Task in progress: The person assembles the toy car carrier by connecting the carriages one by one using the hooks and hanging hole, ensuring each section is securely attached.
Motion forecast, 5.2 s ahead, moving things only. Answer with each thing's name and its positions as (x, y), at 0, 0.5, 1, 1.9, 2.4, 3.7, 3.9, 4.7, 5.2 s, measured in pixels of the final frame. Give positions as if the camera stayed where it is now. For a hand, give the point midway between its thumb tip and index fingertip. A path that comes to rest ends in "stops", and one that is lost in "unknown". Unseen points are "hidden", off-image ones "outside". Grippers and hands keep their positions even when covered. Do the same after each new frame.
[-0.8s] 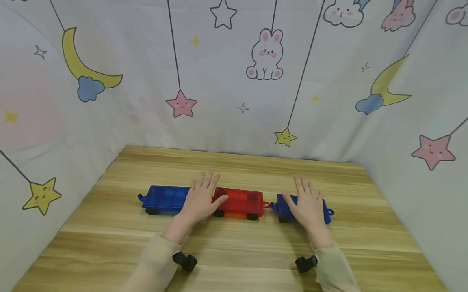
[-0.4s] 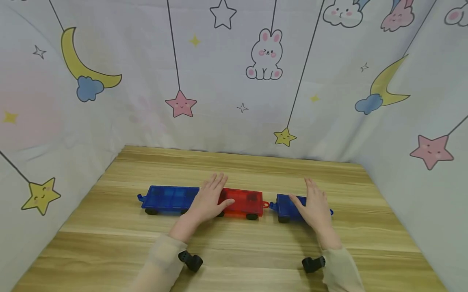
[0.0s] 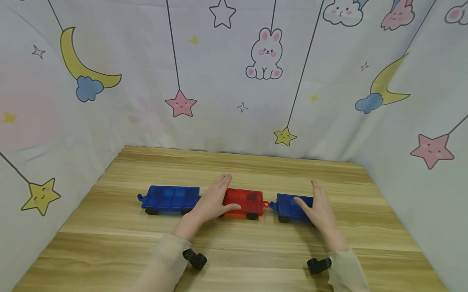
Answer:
left hand: (232, 189) (239, 195) (242, 198) unknown
right hand: (298, 188) (296, 195) (295, 203) (296, 204) (293, 204) stops

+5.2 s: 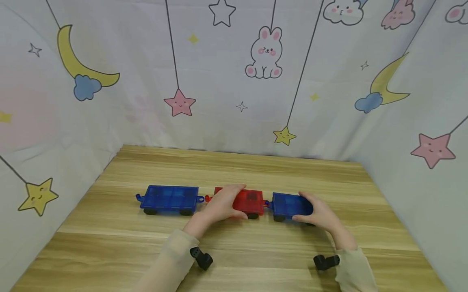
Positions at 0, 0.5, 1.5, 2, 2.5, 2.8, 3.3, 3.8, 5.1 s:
left hand: (243, 199) (224, 185) (185, 192) (185, 195) unknown
right hand: (291, 202) (278, 196) (241, 197) unknown

